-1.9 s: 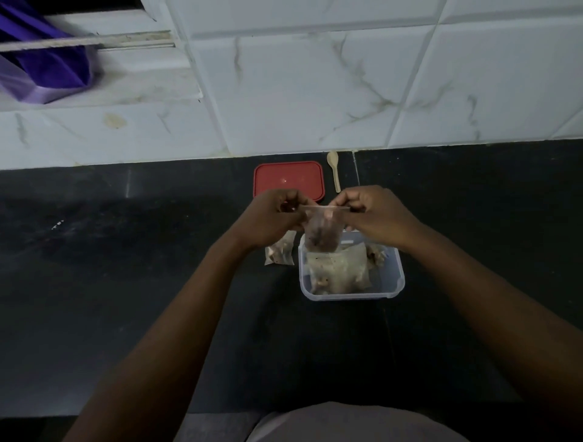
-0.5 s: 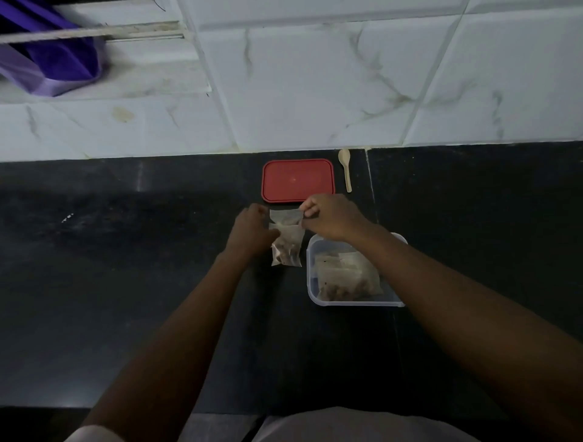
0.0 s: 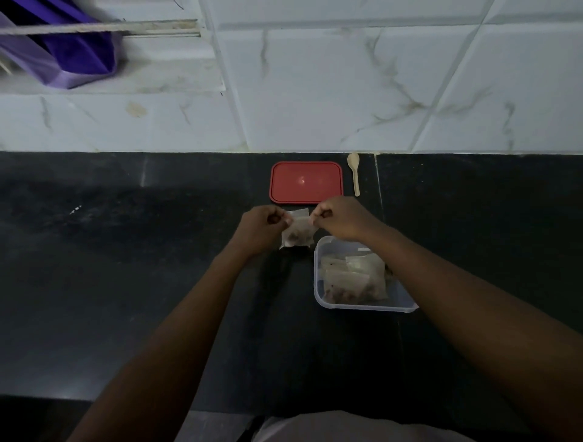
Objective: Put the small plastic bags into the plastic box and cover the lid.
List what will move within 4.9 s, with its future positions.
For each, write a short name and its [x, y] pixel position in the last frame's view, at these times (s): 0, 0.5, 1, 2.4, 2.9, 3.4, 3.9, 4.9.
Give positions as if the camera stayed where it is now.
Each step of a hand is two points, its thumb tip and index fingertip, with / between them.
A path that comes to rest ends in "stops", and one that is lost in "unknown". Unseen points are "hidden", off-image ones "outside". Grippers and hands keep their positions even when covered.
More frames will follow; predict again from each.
small clear bag of nuts: [298, 232] [370, 243] [374, 287] [385, 291] stops
small clear bag of nuts: [296, 225] [296, 225] [296, 225] [311, 209] [365, 266] [362, 287] [361, 285] [356, 284]
left hand: [285, 220]/[290, 221] [347, 224]/[354, 221] [360, 278]/[367, 273] [294, 201]/[300, 197] [343, 251]/[352, 248] [343, 279]/[353, 277] [344, 271]/[352, 271] [298, 185]/[285, 174]
right hand: [313, 220]/[311, 222] [385, 225]/[381, 225] [390, 281]/[375, 276] [325, 198]/[324, 200] [385, 254]/[380, 251] [373, 282]/[368, 278] [374, 276]/[369, 273] [341, 190]/[349, 176]

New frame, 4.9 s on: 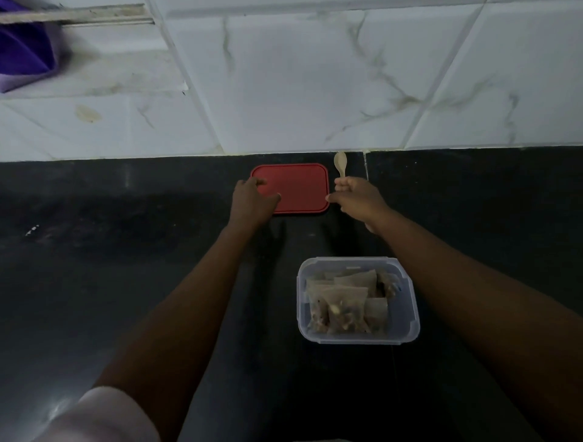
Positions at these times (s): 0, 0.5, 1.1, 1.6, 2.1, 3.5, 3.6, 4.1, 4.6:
red plastic lid: [290, 189] [292, 187] [349, 234] [356, 291] [358, 299] [352, 294] [353, 293] [312, 231] [297, 171]
clear plastic box: [357, 301] [357, 301] [357, 301] [357, 301] [357, 301] [353, 318] [354, 317] [313, 257] [296, 193]
left hand: [279, 195]/[264, 182] [269, 181]/[255, 179] [288, 234]/[289, 225] [296, 302]/[304, 282] [343, 295]/[317, 254] [313, 279]/[303, 261] [302, 276]/[304, 262] [264, 217]/[272, 210] [252, 156]/[263, 158]
right hand: [326, 199]/[336, 181] [320, 184]/[335, 174] [408, 223]/[407, 213] [412, 309]/[417, 285] [378, 290]/[396, 250] [397, 274]/[396, 258] [405, 272]/[392, 262] [358, 208]/[344, 205] [336, 150]/[327, 147]

